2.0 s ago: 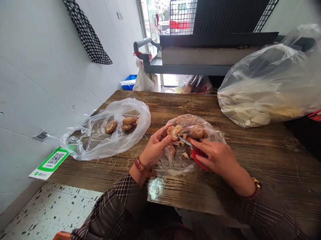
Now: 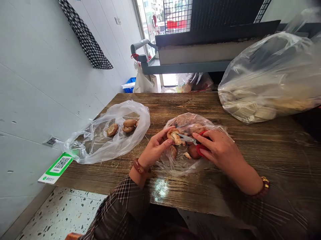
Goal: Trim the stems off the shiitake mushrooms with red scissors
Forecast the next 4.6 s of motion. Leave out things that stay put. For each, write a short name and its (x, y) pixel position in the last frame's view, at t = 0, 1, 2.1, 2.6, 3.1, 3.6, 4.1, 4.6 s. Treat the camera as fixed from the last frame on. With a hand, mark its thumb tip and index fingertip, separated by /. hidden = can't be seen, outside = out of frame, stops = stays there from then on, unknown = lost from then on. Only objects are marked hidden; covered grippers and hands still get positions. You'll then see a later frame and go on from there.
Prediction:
red-handled scissors: (197, 142) (196, 143) (197, 146) (193, 148) (193, 140) (192, 133) (192, 140) (190, 144)
shiitake mushroom: (174, 135) (175, 137) (175, 141) (174, 141) (176, 138) (178, 141) (162, 127) (167, 129)
left hand: (174, 140)/(176, 128) (175, 140)/(178, 130) (174, 135)/(180, 133) (172, 135)/(178, 133) (176, 142)/(178, 132) (179, 144)/(182, 134) (161, 132)/(162, 120) (165, 133)/(165, 121)

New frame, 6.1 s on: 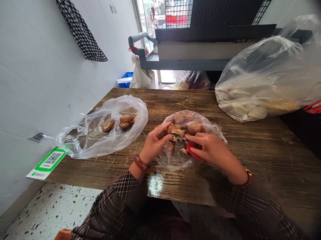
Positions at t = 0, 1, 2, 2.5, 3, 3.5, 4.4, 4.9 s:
red-handled scissors: (189, 143) (189, 132) (199, 127) (205, 122) (204, 122) (199, 124) (194, 130) (197, 125)
shiitake mushroom: (173, 131) (180, 138) (120, 125) (120, 126) stops
shiitake mushroom: (171, 147) (171, 147) (171, 147) (171, 147) (166, 144) (162, 137) (173, 135) (184, 134)
left hand: (174, 137)/(173, 123) (177, 139)/(179, 131) (116, 125)/(116, 114) (147, 136)/(151, 130) (166, 150)/(165, 143) (165, 147)/(166, 144) (166, 141)/(170, 136) (182, 141)/(185, 129)
right hand: (191, 147)/(183, 137) (183, 141)/(185, 126) (194, 132)/(198, 118) (199, 126)/(202, 113) (197, 127)/(200, 114) (193, 130)/(195, 117) (188, 138)/(187, 123) (187, 136)/(192, 120)

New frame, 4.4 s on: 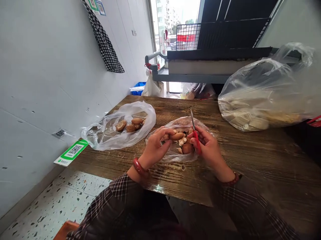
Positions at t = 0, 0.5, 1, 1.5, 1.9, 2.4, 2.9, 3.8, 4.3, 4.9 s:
red-handled scissors: (195, 133) (198, 129) (195, 133) (191, 143) stops
shiitake mushroom: (177, 136) (186, 136) (182, 136) (168, 125) (171, 127) (173, 129) (171, 130) (174, 132) stops
left hand: (170, 141)/(174, 137) (184, 142)/(186, 131) (182, 142)/(185, 128) (168, 126)/(170, 119) (170, 129)/(173, 121) (175, 133)/(177, 124) (169, 127)/(171, 123) (174, 133)/(178, 129) (170, 128)/(175, 126) (174, 133)/(177, 129)
right hand: (188, 139)/(189, 127) (189, 137)/(194, 125) (187, 140)/(192, 126) (191, 144)/(187, 133) (191, 145)/(187, 135) (190, 147)/(186, 137) (190, 146)/(186, 137) (193, 146)/(187, 137) stops

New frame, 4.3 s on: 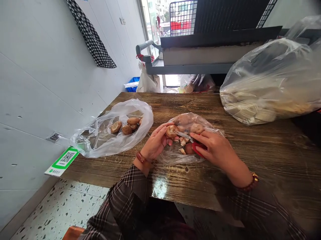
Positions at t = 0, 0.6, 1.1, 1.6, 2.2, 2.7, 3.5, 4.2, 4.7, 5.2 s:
red-handled scissors: (193, 141) (194, 141) (194, 143) (194, 142) (194, 144) (191, 144) (195, 132) (194, 130) (199, 130) (203, 126)
shiitake mushroom: (172, 131) (174, 131) (174, 132) (174, 133) (175, 137) (173, 137) (185, 140) (167, 128) (115, 119) (123, 120)
left hand: (170, 128)/(175, 124) (175, 133)/(177, 128) (174, 132)/(178, 130) (171, 129)/(176, 128) (174, 131)/(179, 136) (172, 129)/(178, 135) (185, 146)/(188, 135) (166, 129)/(168, 122) (126, 122)/(118, 114) (159, 135)/(160, 131)
right hand: (195, 144)/(189, 135) (197, 144)/(190, 136) (197, 145)/(190, 137) (197, 144)/(190, 135) (197, 146)/(188, 139) (195, 147)/(187, 140) (189, 141)/(191, 125) (193, 140)/(193, 125) (197, 139)/(198, 123) unknown

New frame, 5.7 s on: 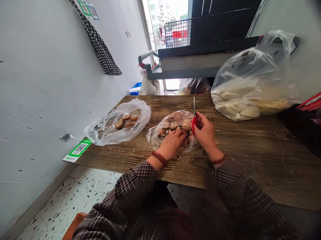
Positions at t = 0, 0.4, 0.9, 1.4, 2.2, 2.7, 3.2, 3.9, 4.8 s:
red-handled scissors: (194, 118) (198, 117) (200, 116) (185, 132) (184, 135) stops
shiitake mushroom: (184, 141) (179, 141) (171, 129) (162, 121) (165, 125) (166, 125) (164, 126) (165, 130) (166, 125)
left hand: (182, 147)/(188, 138) (178, 147)/(180, 140) (170, 132)/(169, 127) (164, 126)/(162, 114) (168, 131)/(167, 119) (168, 130)/(168, 119) (161, 123)/(168, 122) (163, 124)/(170, 127) (170, 132)/(168, 119)
right hand: (190, 123)/(193, 113) (194, 122)/(198, 112) (195, 120)/(200, 111) (185, 136)/(180, 125) (186, 138)/(179, 130) (186, 138)/(180, 130) (183, 137)/(178, 129) stops

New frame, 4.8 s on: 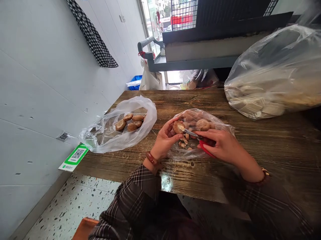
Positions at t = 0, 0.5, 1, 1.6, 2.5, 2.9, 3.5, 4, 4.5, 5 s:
red-handled scissors: (200, 139) (199, 138) (199, 140) (203, 131) (203, 128) (205, 125) (219, 119) (218, 119) (226, 113) (221, 115)
shiitake mushroom: (179, 127) (178, 125) (181, 127) (174, 125) (188, 139) (180, 131) (164, 129) (135, 130) (150, 126) (150, 126)
left hand: (185, 136)/(179, 119) (179, 131)/(178, 117) (183, 135)/(182, 120) (175, 127)/(175, 119) (189, 139)/(192, 133) (180, 131)/(183, 125) (166, 130)/(166, 121) (140, 140)/(138, 129) unknown
right hand: (199, 143)/(193, 133) (200, 141)/(194, 132) (199, 144)/(193, 133) (198, 136)/(197, 125) (198, 133)/(199, 121) (199, 132)/(201, 119) (209, 125)/(214, 113) (208, 126)/(214, 113) (219, 118)/(224, 107) (216, 122)/(223, 108)

